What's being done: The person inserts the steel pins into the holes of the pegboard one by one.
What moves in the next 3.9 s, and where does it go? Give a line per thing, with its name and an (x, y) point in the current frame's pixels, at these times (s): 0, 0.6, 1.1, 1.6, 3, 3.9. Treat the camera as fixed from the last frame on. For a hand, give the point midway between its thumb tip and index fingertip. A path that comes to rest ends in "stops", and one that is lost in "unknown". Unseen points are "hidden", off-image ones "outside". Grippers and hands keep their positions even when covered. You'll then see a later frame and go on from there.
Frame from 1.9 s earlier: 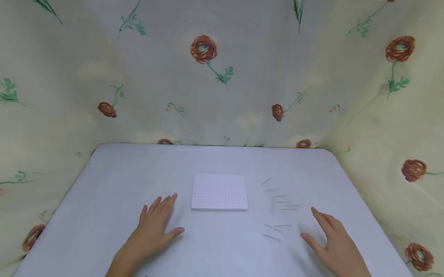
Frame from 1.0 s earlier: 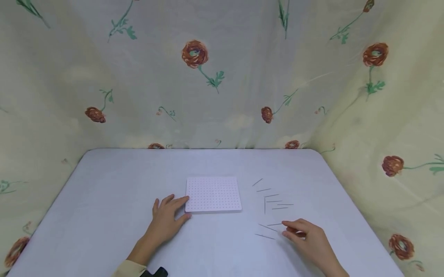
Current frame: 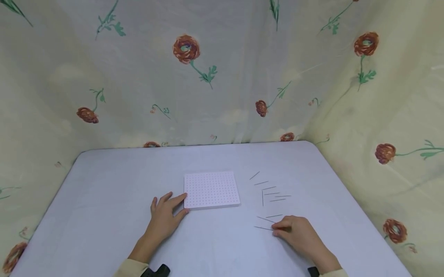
thin steel pin: (263, 228) (263, 228) (264, 228) (262, 229) (261, 219) (250, 197)
right hand: (273, 224) (272, 224) (272, 225) (271, 226) (264, 209) (253, 187)

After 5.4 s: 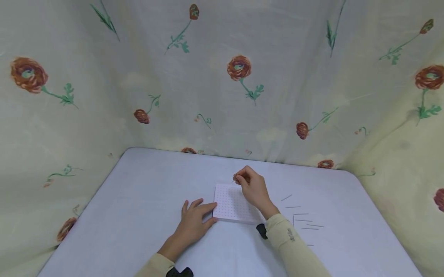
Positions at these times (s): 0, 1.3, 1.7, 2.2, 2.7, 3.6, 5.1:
right hand: (240, 174) (234, 176) (233, 177) (232, 179) (232, 180) (249, 182) (303, 215)

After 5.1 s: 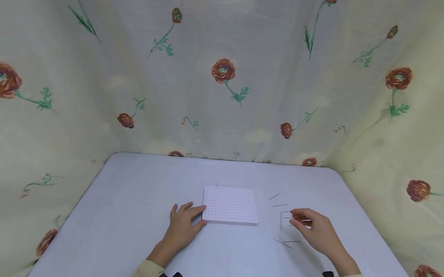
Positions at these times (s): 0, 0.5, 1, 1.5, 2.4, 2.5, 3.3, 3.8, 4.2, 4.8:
thin steel pin: (292, 242) (292, 242) (292, 242) (292, 242) (293, 241) (293, 241) (294, 239) (302, 227) (304, 218) (299, 212)
right hand: (290, 212) (296, 228) (302, 232) (299, 234) (299, 234) (299, 235) (300, 234) (303, 221) (304, 210) (304, 202)

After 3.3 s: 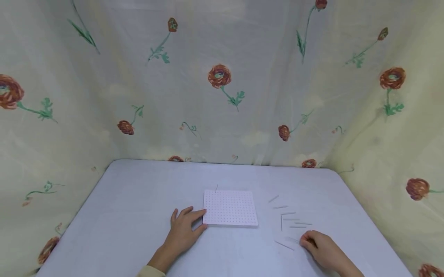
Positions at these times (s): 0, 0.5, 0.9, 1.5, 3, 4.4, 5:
thin steel pin: (293, 240) (301, 228) (303, 218) (298, 213) (257, 190) (227, 182) (220, 186)
right hand: (301, 236) (303, 223) (304, 211) (304, 203) (262, 179) (231, 175) (226, 177)

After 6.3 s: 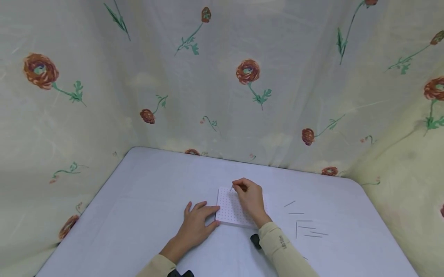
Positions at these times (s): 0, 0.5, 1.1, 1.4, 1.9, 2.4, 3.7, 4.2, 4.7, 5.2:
right hand: (238, 181) (237, 182) (236, 183) (236, 183) (236, 183) (240, 182) (282, 199) (298, 213) (304, 223) (302, 235)

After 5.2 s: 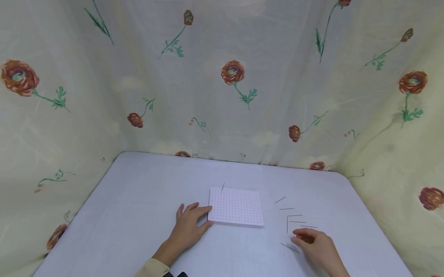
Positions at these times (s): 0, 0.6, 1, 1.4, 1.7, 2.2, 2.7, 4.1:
thin steel pin: (289, 248) (289, 248) (289, 248) (288, 246) (288, 247) (294, 243) (292, 232) (276, 207)
right hand: (292, 229) (292, 241) (293, 242) (293, 243) (294, 244) (296, 238) (295, 226) (285, 195)

